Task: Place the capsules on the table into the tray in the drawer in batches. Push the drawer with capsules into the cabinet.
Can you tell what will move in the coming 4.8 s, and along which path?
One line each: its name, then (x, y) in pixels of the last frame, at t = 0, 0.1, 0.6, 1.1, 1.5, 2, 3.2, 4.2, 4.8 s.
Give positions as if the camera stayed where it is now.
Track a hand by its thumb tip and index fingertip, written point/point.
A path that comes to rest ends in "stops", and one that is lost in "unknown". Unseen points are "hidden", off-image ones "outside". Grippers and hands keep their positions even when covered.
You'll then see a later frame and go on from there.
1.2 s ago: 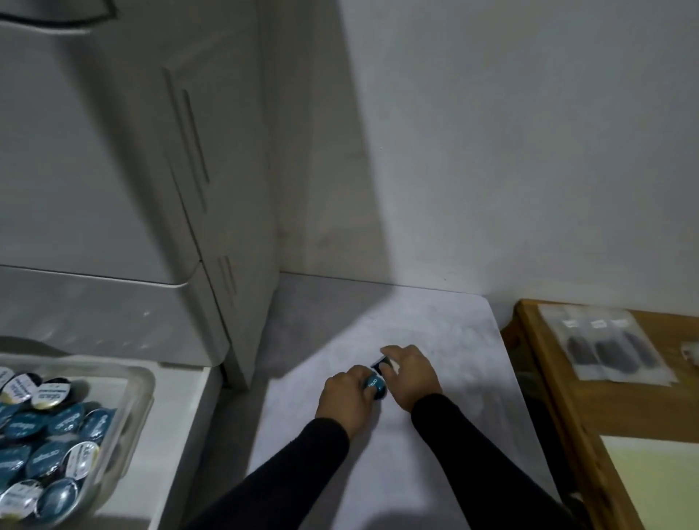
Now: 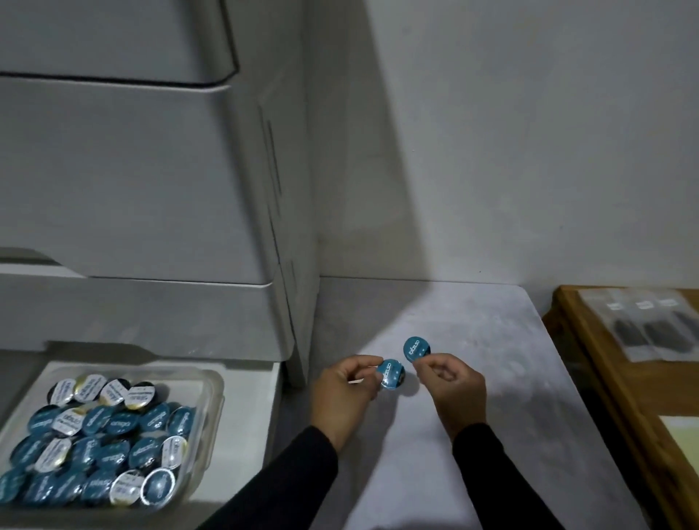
teal-lidded coffee capsule: (391, 374) (367, 383) (117, 419) (146, 390) (157, 387) (157, 393) (158, 393) (158, 393) hidden
teal-lidded coffee capsule: (416, 349) (401, 350) (163, 408) (159, 388) (170, 386) (184, 393) (188, 389) (188, 389) hidden
white plastic drawer: (137, 459) (137, 459) (137, 459) (137, 459) (137, 459) (137, 459) (137, 459) (145, 437) (170, 359)
left hand: (379, 375)/(386, 365) (354, 384)/(360, 371) (102, 416)/(103, 406) (128, 387)/(139, 379) (141, 381)/(152, 376) (144, 385)/(148, 387) outside outside (30, 417)/outside
right hand: (417, 366)/(417, 368) (401, 366)/(402, 371) (159, 426)/(160, 433) (158, 402)/(153, 408) (171, 397)/(164, 399) (193, 390)/(185, 402) (97, 526)/(162, 478) outside (135, 413)/(222, 404)

